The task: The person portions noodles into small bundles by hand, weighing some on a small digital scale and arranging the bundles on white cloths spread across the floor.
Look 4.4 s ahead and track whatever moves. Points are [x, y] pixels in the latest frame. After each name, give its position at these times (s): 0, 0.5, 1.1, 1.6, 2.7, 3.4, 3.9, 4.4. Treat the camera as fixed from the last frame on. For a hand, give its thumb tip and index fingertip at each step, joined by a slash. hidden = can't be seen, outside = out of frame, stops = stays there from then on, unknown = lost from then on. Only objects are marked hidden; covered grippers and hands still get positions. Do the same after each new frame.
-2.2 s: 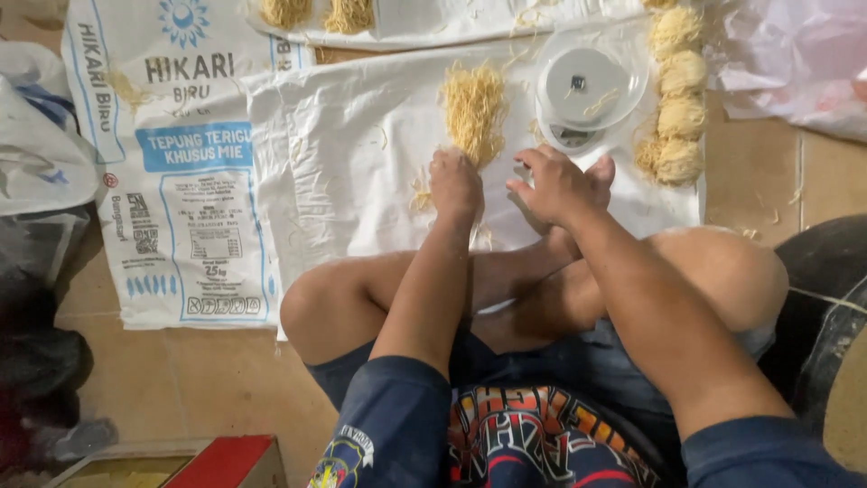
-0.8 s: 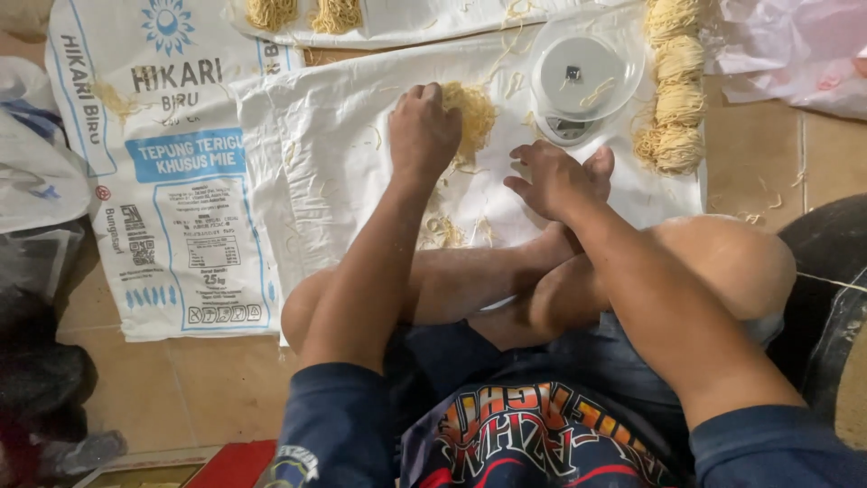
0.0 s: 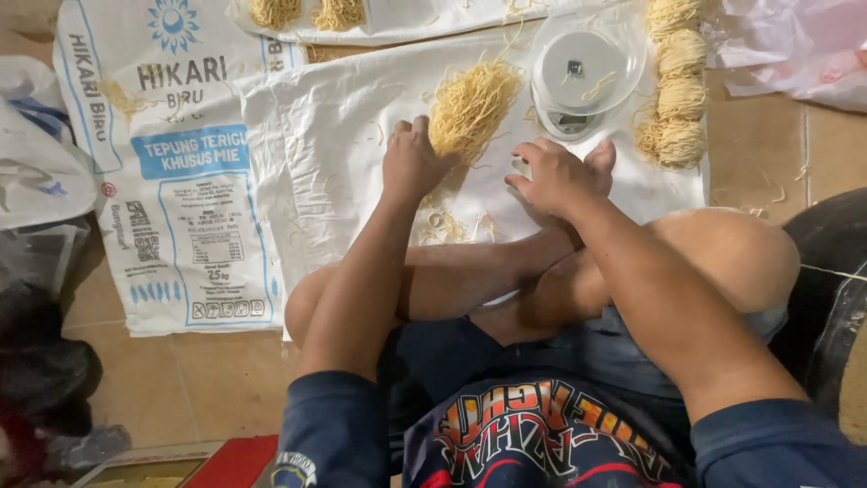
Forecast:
yellow noodle bundle: [470, 114] [475, 128] [468, 172] [494, 140] [392, 130] [435, 148] [426, 106] [452, 159]
left hand: [458, 157]/[425, 121] [474, 158]/[467, 145] [481, 192]/[483, 157] [507, 193]/[474, 114] [403, 144]/[388, 141] [437, 165]/[421, 147] [448, 123]/[438, 110] [457, 165]/[452, 143]
right hand: [510, 181]/[513, 152] [508, 189]/[511, 166] [470, 183]/[465, 139] [479, 146]/[482, 100] [456, 100]/[485, 44] [458, 166]/[461, 160] [447, 133]/[441, 105] [457, 162]/[434, 126]

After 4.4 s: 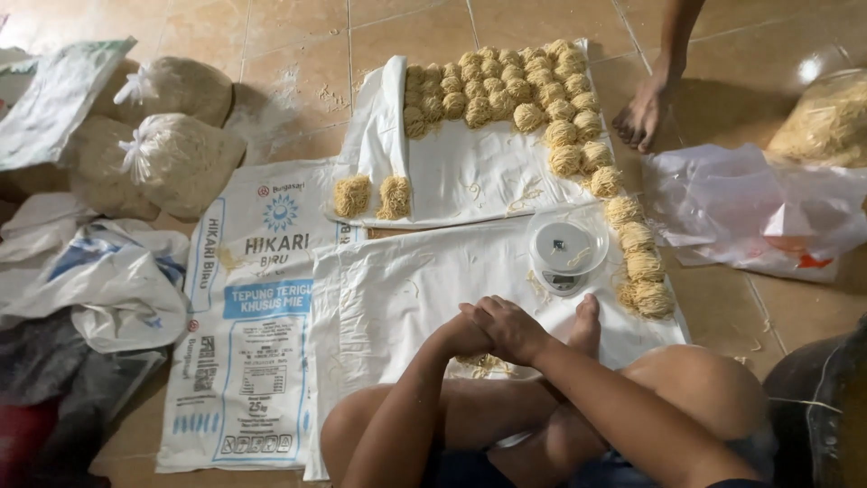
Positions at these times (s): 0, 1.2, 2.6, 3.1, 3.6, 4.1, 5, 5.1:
yellow noodle bundle: [480, 336] [507, 304] stops
left hand: [484, 341]/[480, 326] [510, 326]/[497, 290] [511, 323]/[501, 302] [514, 321]/[511, 287] [509, 317]/[504, 302] [519, 316]/[508, 280] [515, 309]/[506, 287] [512, 309]/[509, 283]
right hand: [483, 338]/[466, 309] [496, 303]/[496, 272] [504, 281]/[509, 307] [516, 265]/[499, 292] [504, 277]/[504, 292] [508, 258]/[499, 286] [508, 263]/[506, 288] [509, 261]/[506, 287]

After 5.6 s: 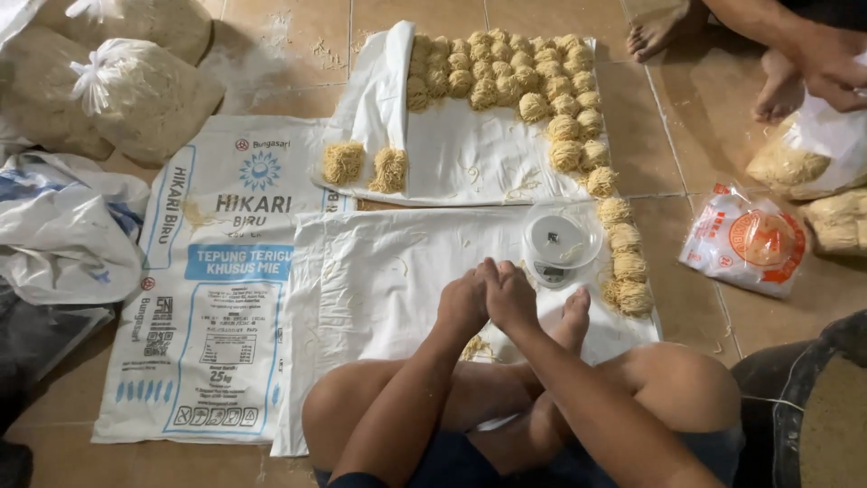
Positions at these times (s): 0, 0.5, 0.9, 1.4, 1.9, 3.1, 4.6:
yellow noodle bundle: [498, 301] [499, 298] [502, 288] [478, 288] [490, 316] [522, 286] [578, 239]
left hand: [489, 298]/[486, 285] [508, 298]/[493, 275] [518, 300]/[506, 260] [480, 264]/[483, 265] [489, 288]/[494, 289] [511, 304]/[505, 282] [563, 226]/[563, 232]
right hand: [486, 261]/[494, 279] [501, 259]/[490, 280] [510, 253]/[495, 269] [498, 269]/[470, 297] [482, 306]/[499, 310] [530, 272]/[532, 273] [597, 232]/[596, 231]

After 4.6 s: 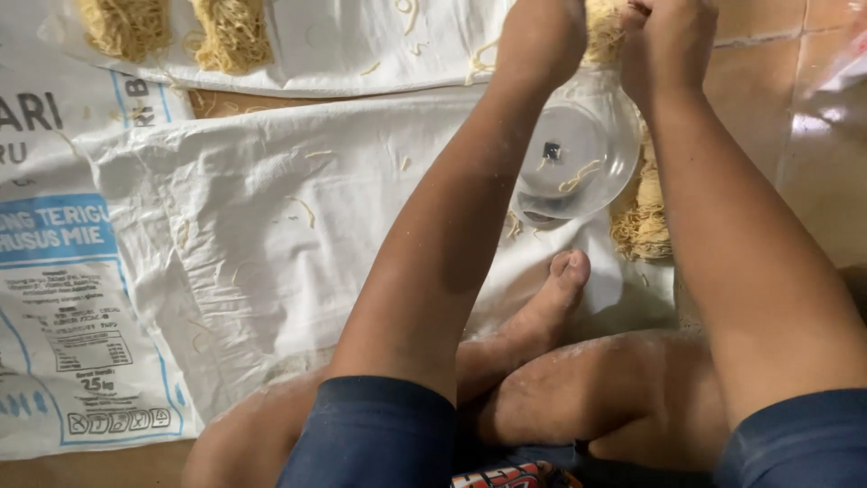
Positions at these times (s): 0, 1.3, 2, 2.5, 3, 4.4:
yellow noodle bundle: [603, 33] [576, 26] stops
yellow noodle bundle: [230, 30] hidden [369, 313] [382, 282] [396, 296] [416, 345]
right hand: [642, 11]/[641, 8] [442, 287]/[435, 248] [455, 287]/[461, 254] [464, 284]/[469, 255] [480, 344]/[476, 309] [471, 293]/[477, 271]

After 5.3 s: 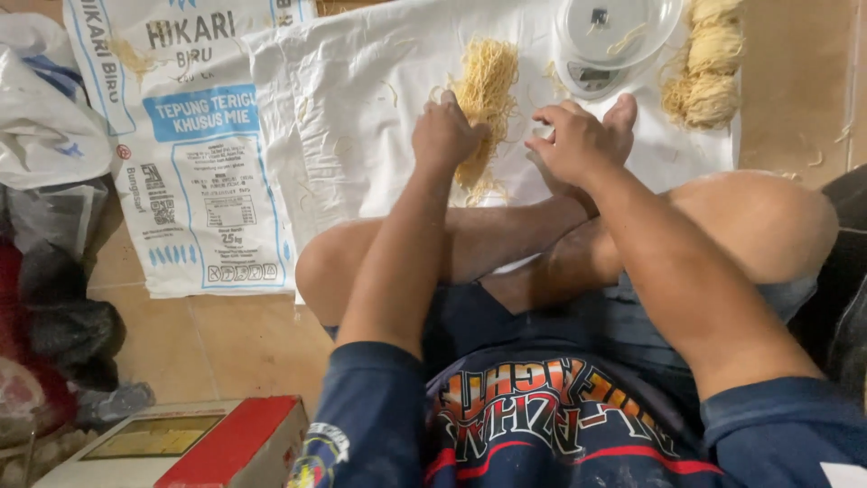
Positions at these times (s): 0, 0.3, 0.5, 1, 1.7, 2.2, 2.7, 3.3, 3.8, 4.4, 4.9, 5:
yellow noodle bundle: [482, 108] [481, 114] [472, 120] [481, 101] [488, 114] [479, 149] [497, 110] [498, 119] [493, 125] [489, 131] [487, 117] [485, 117]
left hand: [482, 130]/[452, 114] [474, 109]/[460, 105] [467, 77]/[451, 74] [462, 144]/[445, 128] [473, 145]/[466, 141] [494, 162]/[491, 126] [511, 159]/[476, 106] [497, 156]/[492, 120] [498, 152]/[479, 128] [495, 167]/[482, 143] [491, 159]/[485, 135] [484, 149]/[475, 131]
right hand: [530, 135]/[537, 118] [531, 132]/[532, 117] [532, 128]/[532, 111] [532, 130]/[533, 110] [530, 143]/[530, 120] [485, 168]/[468, 90] [489, 100]/[490, 84] [497, 123]/[491, 95] [484, 180]/[455, 115] [494, 129]/[497, 118] [493, 128]/[502, 107] [502, 130]/[509, 81]

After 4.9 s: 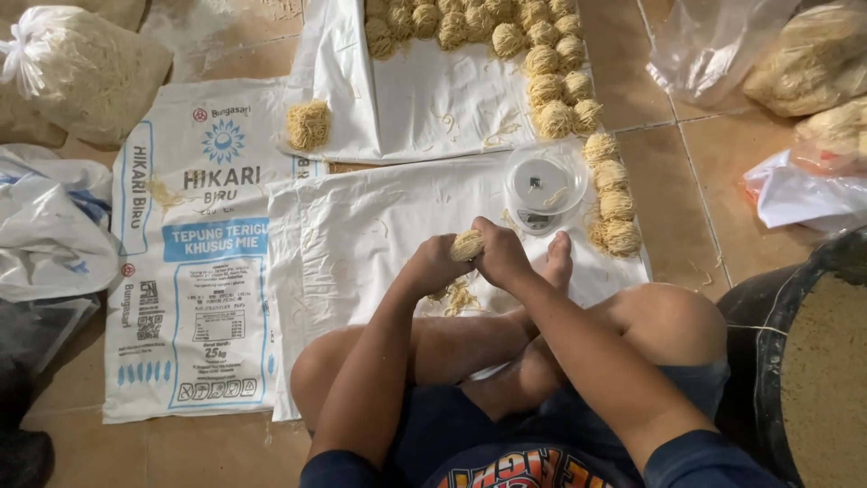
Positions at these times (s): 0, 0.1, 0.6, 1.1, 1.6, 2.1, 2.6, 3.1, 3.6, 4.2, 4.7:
yellow noodle bundle: [466, 247] [464, 248] [474, 268] [476, 253] [477, 254] [477, 254] [479, 255] [481, 255] [484, 259] [489, 265] hidden
left hand: [471, 275]/[465, 260] [465, 270]/[456, 259] [488, 287]/[475, 263] [482, 269]/[470, 229] [482, 263]/[475, 250] [489, 269]/[478, 219] [478, 255]/[468, 237] [492, 268]/[479, 233] [484, 265]/[477, 248] [491, 276]/[479, 247] [491, 278]/[479, 261]
right hand: [470, 255]/[477, 240] [477, 258]/[481, 224] [473, 230]/[472, 252] [474, 212]/[467, 234] [477, 214]/[476, 235] [479, 205]/[470, 234] [466, 213]/[474, 228] [477, 207]/[472, 236] [469, 214]/[476, 232] stops

